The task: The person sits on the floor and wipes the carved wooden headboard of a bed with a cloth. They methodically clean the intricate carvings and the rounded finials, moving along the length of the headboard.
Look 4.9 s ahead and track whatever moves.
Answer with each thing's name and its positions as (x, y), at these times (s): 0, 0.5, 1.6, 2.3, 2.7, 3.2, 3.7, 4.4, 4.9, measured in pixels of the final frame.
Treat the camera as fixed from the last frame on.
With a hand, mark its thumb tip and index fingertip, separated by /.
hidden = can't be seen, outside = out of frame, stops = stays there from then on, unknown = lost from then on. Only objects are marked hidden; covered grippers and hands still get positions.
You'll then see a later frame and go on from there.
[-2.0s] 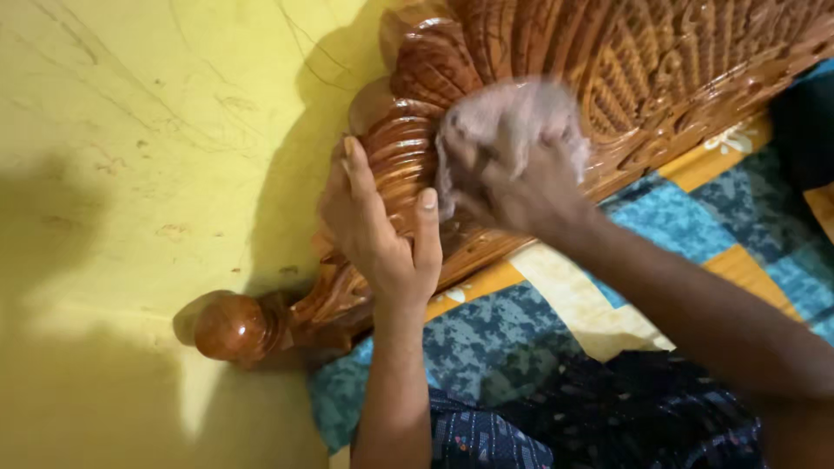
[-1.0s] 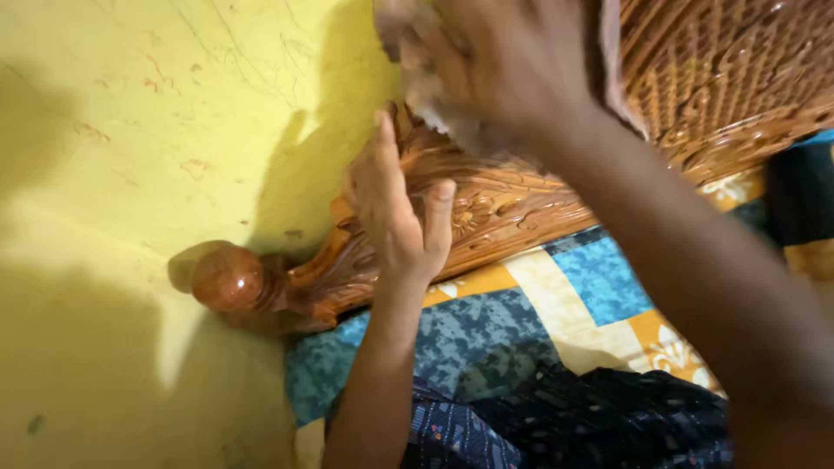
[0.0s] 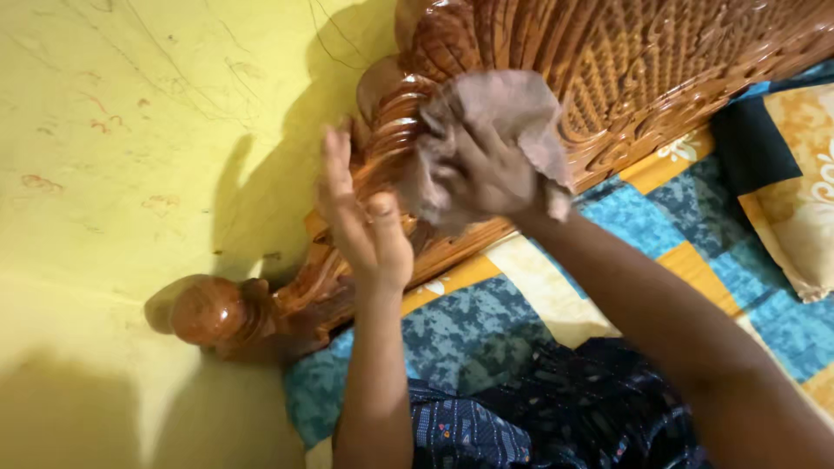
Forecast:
pinkish-grey cloth: (493, 137) hidden (540, 110) (533, 89) (551, 89) (519, 111) (479, 84) (491, 139) (578, 185)
left hand: (380, 202)/(328, 136) (397, 194)/(345, 136) (412, 195)/(361, 138) (423, 190)/(368, 136) (425, 190)/(369, 138) (423, 191)/(367, 135) (423, 207)/(372, 134) (406, 201)/(354, 154) (522, 236)/(530, 199)

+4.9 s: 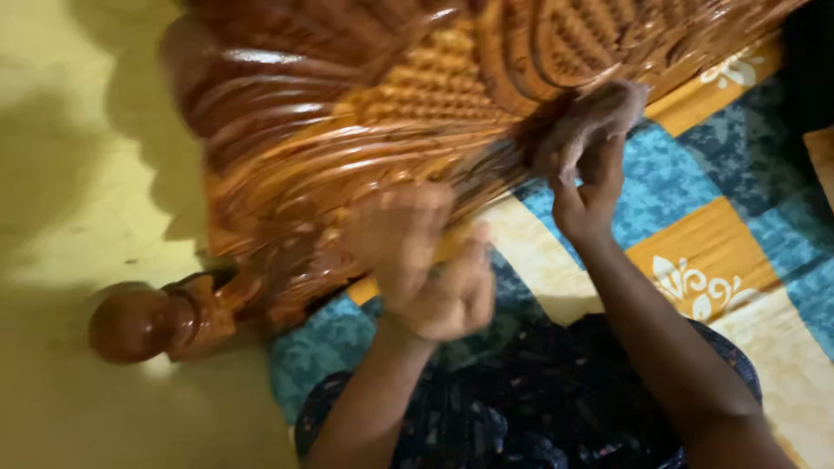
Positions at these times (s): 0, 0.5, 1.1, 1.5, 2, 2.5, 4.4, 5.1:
pinkish-grey cloth: (589, 124) (518, 180) (477, 185) (261, 175) (260, 145) (275, 134) (442, 51) (562, 121)
left hand: (463, 237)/(454, 202) (480, 205)/(484, 188) (376, 217)/(373, 202) (323, 167)/(267, 164) (273, 86)/(265, 48) (361, 97)/(247, 26) outside (520, 151)/(516, 96)
right hand: (553, 171)/(590, 128) (496, 230)/(506, 167) (476, 238)/(503, 166) (442, 280)/(430, 193) (491, 270)/(479, 173) (546, 239)/(537, 150) (690, 145)/(694, 88) (516, 181)/(542, 128)

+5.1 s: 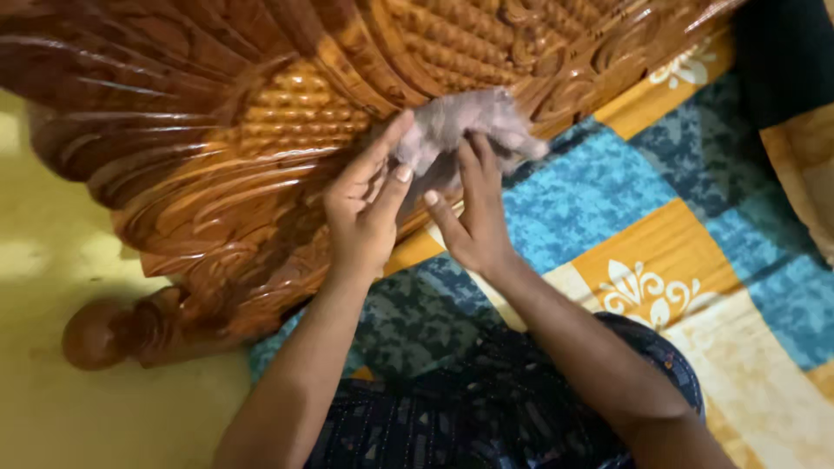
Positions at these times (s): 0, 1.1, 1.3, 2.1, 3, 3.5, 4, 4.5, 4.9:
pinkish-grey cloth: (459, 133) (519, 137) (486, 144) (545, 126) (512, 170) (499, 154) (559, 106) (560, 102) (548, 107)
left hand: (411, 167)/(400, 115) (339, 187)/(278, 141) (353, 192)/(291, 148) (395, 209)/(355, 149) (396, 209)/(362, 155) stops
right hand: (428, 193)/(451, 140) (443, 188)/(467, 158) (447, 182)/(470, 145) (492, 159)/(528, 122) (453, 204)/(475, 181) (453, 202)/(455, 179) (482, 172)/(522, 111) (496, 160)/(522, 125) (486, 166)/(511, 118)

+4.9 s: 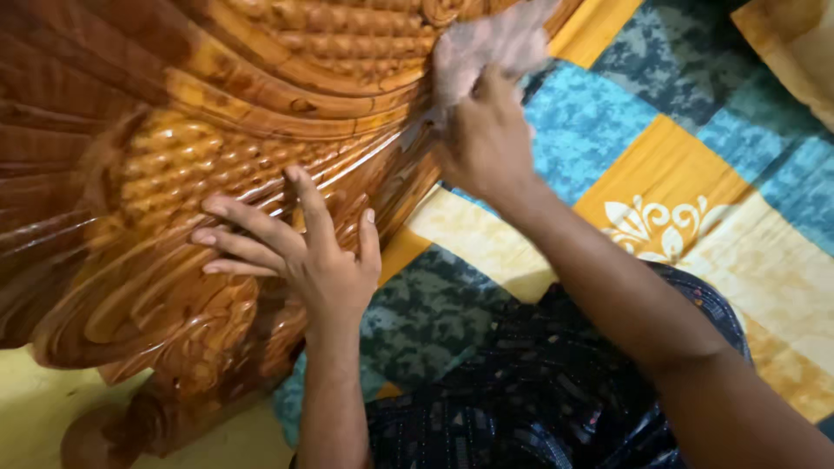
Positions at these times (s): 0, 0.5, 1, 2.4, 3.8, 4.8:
pinkish-grey cloth: (490, 52) (467, 74) (457, 56) (462, 69) (473, 105) (439, 117)
left hand: (364, 209)/(299, 177) (367, 213)/(302, 171) (388, 213)/(341, 172) (403, 209)/(374, 166) (408, 199)/(355, 154) (401, 211)/(350, 160)
right hand: (447, 137)/(455, 77) (429, 131)/(461, 142) (419, 114)/(444, 59) (415, 149)/(442, 70) (416, 145)/(428, 72) (432, 129)/(435, 51)

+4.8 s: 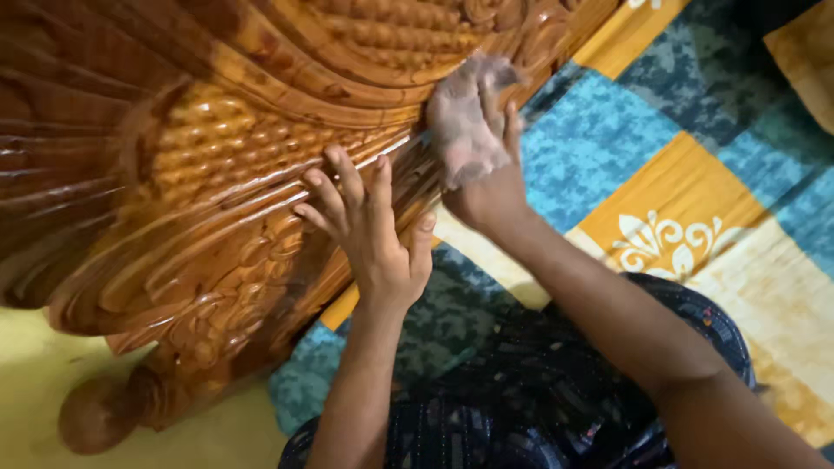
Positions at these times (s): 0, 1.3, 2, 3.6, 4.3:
pinkish-grey cloth: (469, 120) (481, 94) (513, 76) (446, 309) (356, 387)
left hand: (426, 212)/(380, 156) (434, 210)/(393, 151) (435, 206)/(402, 155) (407, 273)/(423, 266) (218, 318)/(239, 261)
right hand: (460, 131)/(474, 53) (475, 124)/(477, 95) (479, 124)/(475, 95) (716, 380)/(737, 346) outside/(625, 403)

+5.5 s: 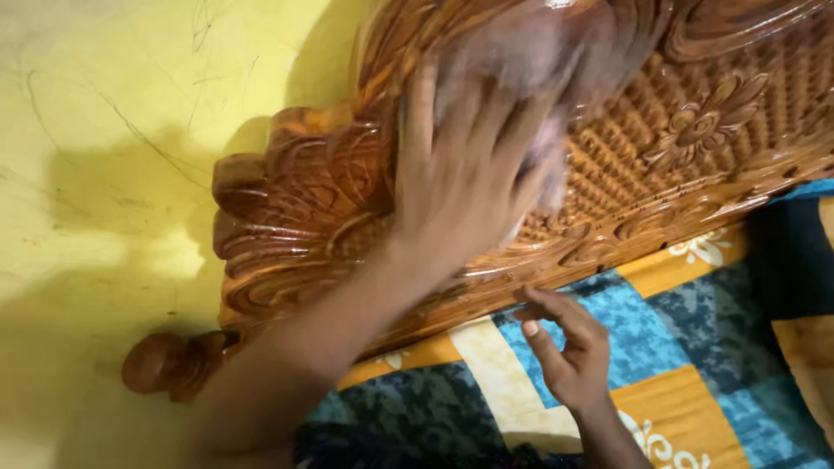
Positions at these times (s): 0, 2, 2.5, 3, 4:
pinkish-grey cloth: (502, 91) (586, 36) (570, 4) (557, 27) (481, 218)
left hand: (550, 167)/(541, 82) (531, 22)/outside (410, 98)/(383, 66) (279, 87)/(394, 30) (400, 95)/(376, 138)
right hand: (528, 321)/(530, 293) (534, 314)/(542, 266) outside (465, 40)/outside (486, 222)/(462, 155)

